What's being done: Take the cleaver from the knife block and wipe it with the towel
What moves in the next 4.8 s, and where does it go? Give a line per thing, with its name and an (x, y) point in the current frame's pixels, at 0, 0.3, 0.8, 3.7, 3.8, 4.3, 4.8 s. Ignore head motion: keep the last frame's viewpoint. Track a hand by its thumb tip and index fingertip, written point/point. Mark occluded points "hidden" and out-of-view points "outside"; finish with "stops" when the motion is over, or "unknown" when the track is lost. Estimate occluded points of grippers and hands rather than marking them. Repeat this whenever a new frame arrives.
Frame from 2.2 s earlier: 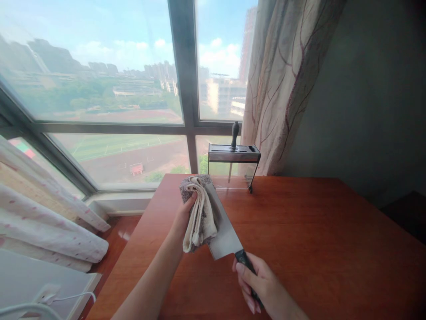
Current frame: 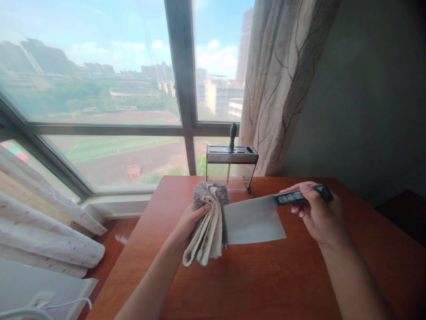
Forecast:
steel cleaver with black handle: (262, 218) (257, 232) (247, 232) (234, 211) (232, 213) (225, 228) (235, 232)
folded grey patterned towel: (208, 222) (212, 241) (220, 240) (249, 234) (250, 234) (247, 246) (256, 235)
left hand: (212, 206)/(213, 204) (223, 235)/(227, 219) (232, 229)/(234, 217) (214, 204)/(221, 202) (214, 204)/(222, 205) (231, 172)/(232, 170) (239, 174)/(238, 176)
right hand: (302, 185)/(292, 191) (276, 175)/(272, 187) (236, 175)/(238, 187) (247, 236)/(242, 219) (248, 237)/(245, 219) (247, 252)/(237, 226) (253, 229)/(242, 218)

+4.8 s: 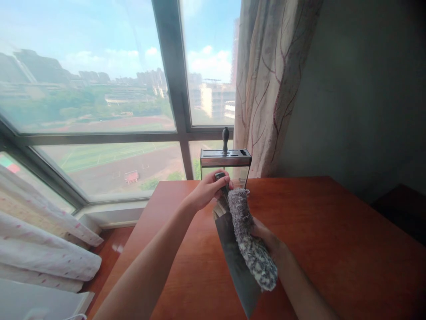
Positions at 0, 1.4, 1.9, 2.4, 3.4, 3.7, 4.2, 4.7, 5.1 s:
steel cleaver with black handle: (228, 236) (235, 230) (224, 196) (220, 207) (223, 221) (221, 223) (218, 213) (221, 226) (217, 210)
folded grey patterned towel: (250, 238) hidden (262, 251) (255, 243) (243, 230) (242, 232) (243, 249) (243, 236) (245, 250)
left hand: (230, 178)/(230, 180) (225, 179)/(226, 177) (189, 155)/(191, 160) (203, 157)/(198, 160) (228, 168)/(222, 173) (224, 169)/(227, 174) (210, 162)/(214, 166) (222, 171)/(224, 175) (206, 159)/(210, 164)

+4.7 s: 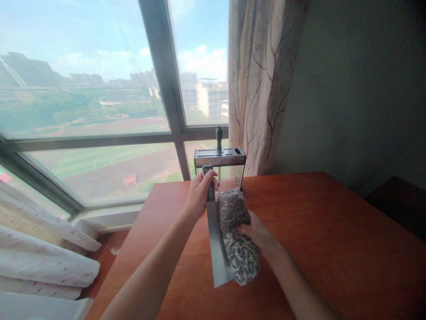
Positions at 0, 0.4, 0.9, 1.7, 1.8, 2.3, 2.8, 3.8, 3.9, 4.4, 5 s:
steel cleaver with black handle: (215, 227) (211, 211) (216, 210) (220, 229) (221, 231) (217, 222) (220, 203) (216, 204) (216, 205) (208, 226) (204, 192)
folded grey patterned towel: (238, 236) (239, 250) (247, 249) (243, 239) (241, 235) (240, 246) (239, 231) (237, 229) (237, 230) (233, 243) (240, 230)
left hand: (214, 171)/(217, 175) (198, 160)/(202, 164) (192, 161)/(200, 158) (211, 172)/(220, 170) (214, 173)/(223, 171) (206, 168)/(214, 163) (235, 230)/(235, 206) (233, 220)/(230, 208) (231, 217)/(229, 204) (200, 178)/(203, 185) (159, 178)/(168, 183)
right hand: (234, 229)/(229, 215) (236, 244)/(229, 228) (244, 239)/(232, 229) (241, 228)/(234, 218) (239, 224)/(234, 214) (236, 238)/(230, 223) (236, 225)/(236, 212) (234, 217)/(235, 208) (234, 217)/(234, 209) (229, 235)/(227, 219) (247, 218)/(242, 214)

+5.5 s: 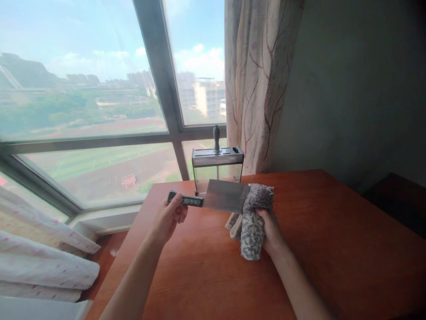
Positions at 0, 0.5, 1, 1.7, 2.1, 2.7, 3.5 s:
steel cleaver with black handle: (220, 196) (219, 198) (225, 195) (246, 194) (236, 194) (236, 195) (236, 198)
folded grey patterned towel: (252, 220) (259, 215) (263, 210) (260, 210) (273, 195) (263, 191) (254, 194)
left hand: (181, 195)/(180, 212) (182, 198)/(184, 211) (190, 201)/(194, 208) (223, 221)/(226, 221) (208, 217)/(212, 216) (213, 220)/(216, 218) (216, 220)/(219, 217)
right hand: (256, 210)/(253, 208) (264, 204)/(259, 203) (271, 200)/(263, 197) (264, 203)/(260, 198) (267, 205)/(279, 192) (263, 202)/(269, 190) (254, 199)/(260, 187)

